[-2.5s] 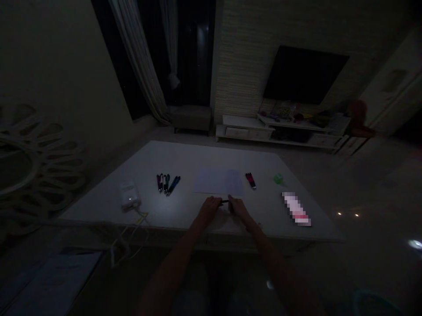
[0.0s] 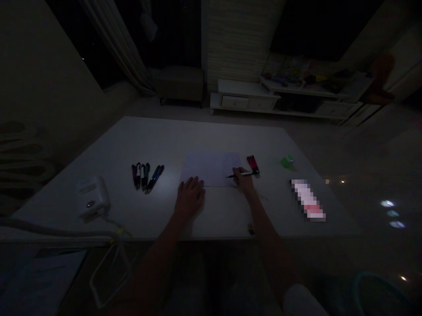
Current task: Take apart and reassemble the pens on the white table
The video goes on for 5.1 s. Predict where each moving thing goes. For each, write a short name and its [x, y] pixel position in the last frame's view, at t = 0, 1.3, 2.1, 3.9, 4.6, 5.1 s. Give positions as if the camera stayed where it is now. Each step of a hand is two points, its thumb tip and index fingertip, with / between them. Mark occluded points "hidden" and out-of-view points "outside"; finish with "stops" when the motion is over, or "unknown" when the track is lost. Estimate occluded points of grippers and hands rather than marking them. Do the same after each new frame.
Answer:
white pen with black grip: [241, 175] [241, 176] [258, 166] stops
white pen barrel with black clip: [139, 175] [139, 175] [139, 175] [143, 162] [211, 201] [213, 201]
left hand: [203, 191]/[204, 182] [203, 191]/[204, 183] [201, 191]/[203, 182] [148, 173]/[149, 180] [209, 206]/[216, 201] [209, 206]/[214, 204]
right hand: [235, 168]/[232, 172] [233, 176]/[232, 171] [259, 164]/[260, 162] [270, 184]/[267, 181] [221, 205]/[222, 211] [223, 197]/[221, 208]

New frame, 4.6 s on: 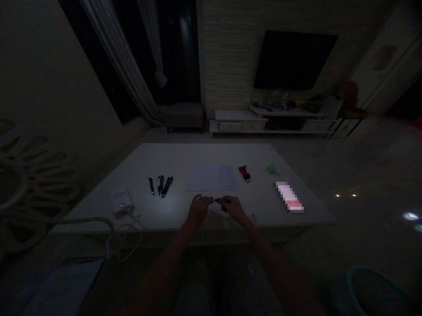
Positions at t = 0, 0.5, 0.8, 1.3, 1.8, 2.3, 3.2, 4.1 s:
right hand: [218, 200]/[219, 207] [219, 195]/[219, 205] [219, 198]/[221, 203] [218, 200]/[220, 205] [217, 201]/[218, 203] [218, 201]/[220, 200] [224, 193]/[224, 192] [224, 194]/[223, 194]

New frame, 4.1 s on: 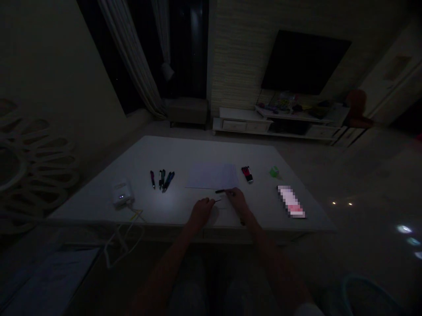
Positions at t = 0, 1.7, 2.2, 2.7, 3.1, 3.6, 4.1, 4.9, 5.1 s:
white pen barrel with black clip: [210, 203] [205, 201] [205, 201] [204, 198] [200, 196] [206, 200] [211, 203] stops
right hand: [225, 193]/[224, 193] [249, 260]/[249, 246] [230, 296]/[228, 284] [232, 265]/[228, 260] [223, 201]/[222, 198] [223, 199]/[221, 199] [217, 202]/[215, 203] [226, 195]/[224, 194] [226, 197]/[224, 195]

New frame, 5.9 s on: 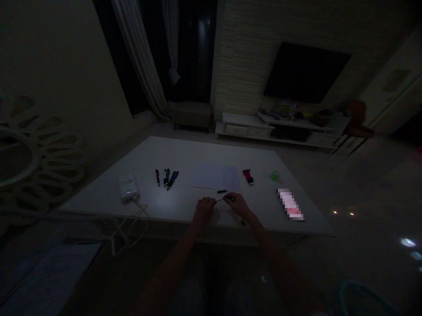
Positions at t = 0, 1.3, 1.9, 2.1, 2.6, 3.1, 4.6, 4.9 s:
white pen barrel with black clip: [212, 202] [212, 202] [213, 204] [214, 204] [214, 203] [215, 204] [217, 204] [222, 200]
black pen grip section: [222, 191] [229, 198] [220, 204] [221, 204] [220, 202] [221, 203] [221, 204] [221, 191]
left hand: [215, 204]/[215, 204] [214, 204]/[215, 204] [215, 207]/[216, 204] [215, 208]/[217, 206] [215, 206]/[217, 205] [216, 207]/[217, 205] [217, 207]/[218, 206] [223, 194]/[226, 198]
right hand: [224, 199]/[223, 199] [228, 199]/[224, 198] [218, 204]/[219, 202] [217, 202]/[219, 206] [221, 200]/[223, 207] [222, 199]/[224, 208] [224, 203]/[223, 210] [225, 218]/[219, 210]

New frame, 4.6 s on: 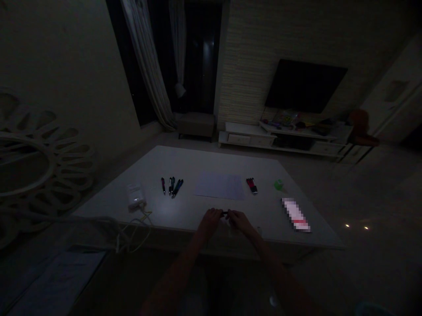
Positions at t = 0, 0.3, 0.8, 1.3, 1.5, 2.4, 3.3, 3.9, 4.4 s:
white pen barrel with black clip: [221, 213] [227, 210] [255, 200] [250, 187] [250, 186] [236, 181] [236, 181] [263, 185] [261, 183]
black pen grip section: [226, 213] [225, 199] [247, 207] [242, 193] [242, 192] [230, 181] [230, 184] hidden hidden
left hand: [221, 216]/[222, 215] [227, 202]/[230, 207] [213, 206]/[213, 198] stops
right hand: [229, 212]/[227, 220] [229, 228]/[223, 219] [263, 186]/[257, 195] [261, 177]/[256, 185] [260, 176]/[255, 181] [231, 176]/[229, 180] [230, 182]/[229, 184] [258, 187]/[262, 183] [259, 184]/[261, 181]

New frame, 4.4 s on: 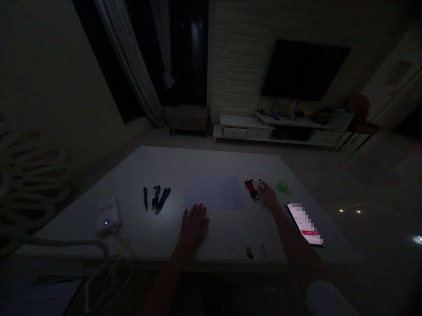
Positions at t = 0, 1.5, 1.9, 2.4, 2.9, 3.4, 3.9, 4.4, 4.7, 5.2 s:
white pen barrel with black clip: [154, 197] [156, 199] [212, 211] [216, 232] [212, 228] [212, 228] [211, 228] [211, 227] [212, 227] [209, 224]
black pen grip section: hidden hidden [215, 225] [226, 235] [221, 230] [220, 229] [220, 228] [219, 228] [220, 229] [221, 225]
left hand: [206, 220]/[206, 208] [173, 209]/[168, 204] [211, 236]/[211, 233] [217, 241]/[218, 236] [213, 232]/[213, 234] [212, 232]/[212, 231] [211, 233]/[212, 232] [212, 232]/[212, 232] [212, 232]/[212, 232] [210, 233]/[215, 226]
right hand: [259, 186]/[262, 182] [266, 207]/[264, 203] [210, 228]/[207, 234] unknown

